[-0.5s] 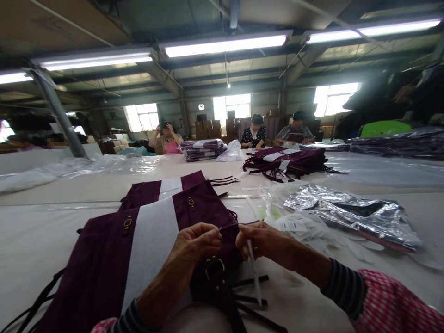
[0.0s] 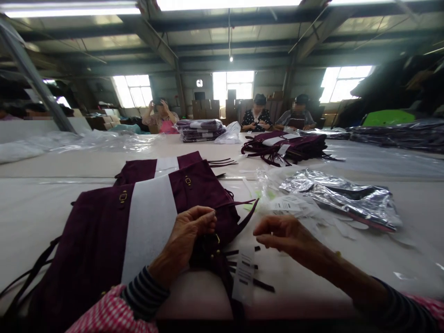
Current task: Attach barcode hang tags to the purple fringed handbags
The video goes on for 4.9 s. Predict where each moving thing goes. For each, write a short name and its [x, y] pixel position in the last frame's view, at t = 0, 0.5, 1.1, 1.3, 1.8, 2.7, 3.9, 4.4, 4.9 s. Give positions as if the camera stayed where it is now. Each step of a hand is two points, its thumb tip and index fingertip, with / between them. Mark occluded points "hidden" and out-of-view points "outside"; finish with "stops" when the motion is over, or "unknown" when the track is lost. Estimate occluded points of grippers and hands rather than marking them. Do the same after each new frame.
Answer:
white barcode hang tag: [244, 275] [241, 276] [239, 272] [235, 257] [227, 262] [228, 263] [244, 252] [237, 244] [229, 254]
left hand: [217, 217]/[215, 217] [215, 217]/[214, 221] [221, 223]/[219, 227] [236, 244]/[236, 250] [233, 241]/[232, 249] [228, 245]/[228, 255] [226, 243]/[222, 250] [230, 245]/[226, 255] [227, 243]/[228, 251]
right hand: [255, 237]/[254, 237] [248, 303]/[248, 307] [248, 280]/[252, 294] [242, 237]/[244, 247] [232, 235]/[235, 247] [228, 239]/[233, 250] [259, 285]/[258, 285] [246, 251]/[247, 254] [232, 243]/[233, 247]

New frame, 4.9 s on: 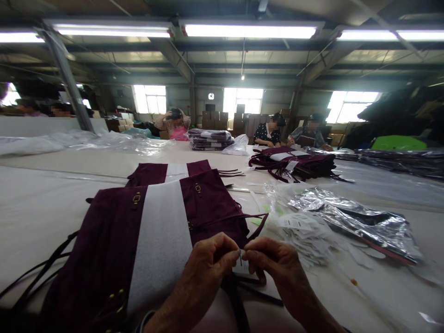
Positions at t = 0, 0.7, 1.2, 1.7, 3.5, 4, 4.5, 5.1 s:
purple fringed handbag with white paper band: [161, 240] [161, 240] [161, 240] [161, 240] [161, 240] [168, 232] [169, 207] [169, 207]
left hand: [241, 252]/[241, 260] [239, 257]/[239, 265] [239, 257]/[236, 265] [239, 282]/[236, 288] [155, 239]/[158, 229] [80, 227]/[85, 236] unknown
right hand: [246, 253]/[245, 257] [242, 257]/[243, 262] [239, 254]/[244, 266] [254, 263]/[253, 269] unknown

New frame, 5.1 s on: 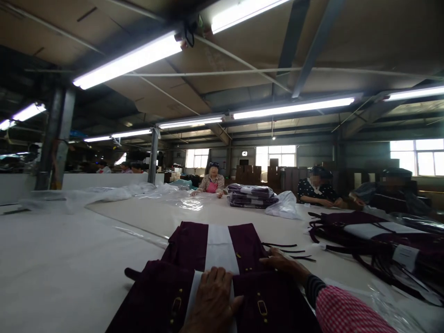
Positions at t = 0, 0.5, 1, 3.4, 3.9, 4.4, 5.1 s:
pink barcode tag in clear sleeve with loop: hidden hidden [352, 288] [352, 288] hidden hidden outside
left hand: [239, 297]/[234, 285] [240, 294]/[235, 277] [229, 295]/[234, 286] unknown
right hand: [263, 259]/[267, 260] [258, 258]/[262, 261] [291, 327]/[284, 279] [347, 262]/[348, 262] unknown

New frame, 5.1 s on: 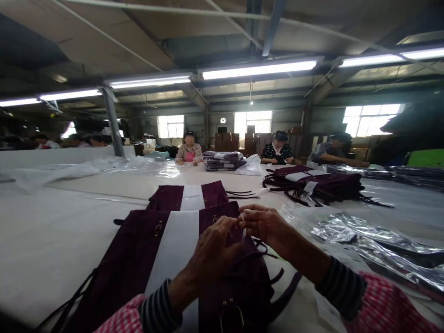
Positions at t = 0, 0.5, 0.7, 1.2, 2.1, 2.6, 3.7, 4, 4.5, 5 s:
white barcode hang tag: hidden outside outside outside [263, 310] outside stops
pink barcode tag in clear sleeve with loop: [243, 229] [262, 254] [263, 257] [281, 309] outside outside outside outside [267, 326] [266, 329]
left hand: [242, 241]/[241, 228] [264, 261]/[259, 266] [273, 266]/[266, 280] [275, 302]/[274, 304] [245, 281]/[248, 271] [231, 307]/[239, 314] [264, 292]/[258, 308] [262, 287]/[255, 298] [261, 289]/[255, 301] [263, 291]/[255, 300]
right hand: [244, 214]/[242, 210] [273, 243]/[261, 231] [276, 249]/[264, 230] [284, 292]/[287, 302] outside [261, 324]/outside [277, 292]/[275, 301] [278, 304]/[275, 292] [267, 322]/[269, 312] [275, 328]/[281, 326]

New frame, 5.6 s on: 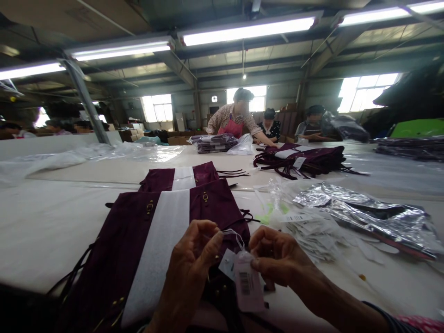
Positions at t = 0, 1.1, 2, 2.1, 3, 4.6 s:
pink barcode tag in clear sleeve with loop: [248, 282] [246, 277] [235, 273] [235, 272] [226, 256] outside
left hand: [224, 235]/[220, 235] [246, 265]/[246, 254] [245, 260]/[238, 257] [245, 259]/[238, 256] [226, 275]/[237, 260] [269, 326]/outside
right hand: [251, 265]/[255, 256] [245, 236]/[252, 245] [244, 227]/[248, 239] [243, 228]/[248, 239] [252, 245]/[255, 251] [261, 313]/[263, 318]

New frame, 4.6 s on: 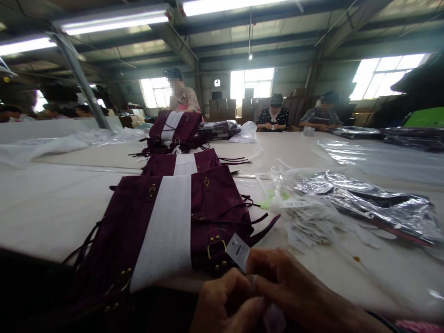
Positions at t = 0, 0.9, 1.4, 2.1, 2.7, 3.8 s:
pink barcode tag in clear sleeve with loop: [273, 316] [250, 295] [258, 292] [258, 296] [257, 299] [236, 291]
left hand: [265, 295]/[253, 310] [235, 266]/[230, 284] [231, 260]/[230, 274] [220, 256]/[228, 252] [215, 246]/[223, 235] [213, 248]/[220, 244]
right hand: [257, 284]/[260, 289] [245, 286]/[245, 281] [249, 268]/[253, 283] [247, 257]/[254, 271] [240, 250]/[244, 263] [217, 253]/[222, 259]

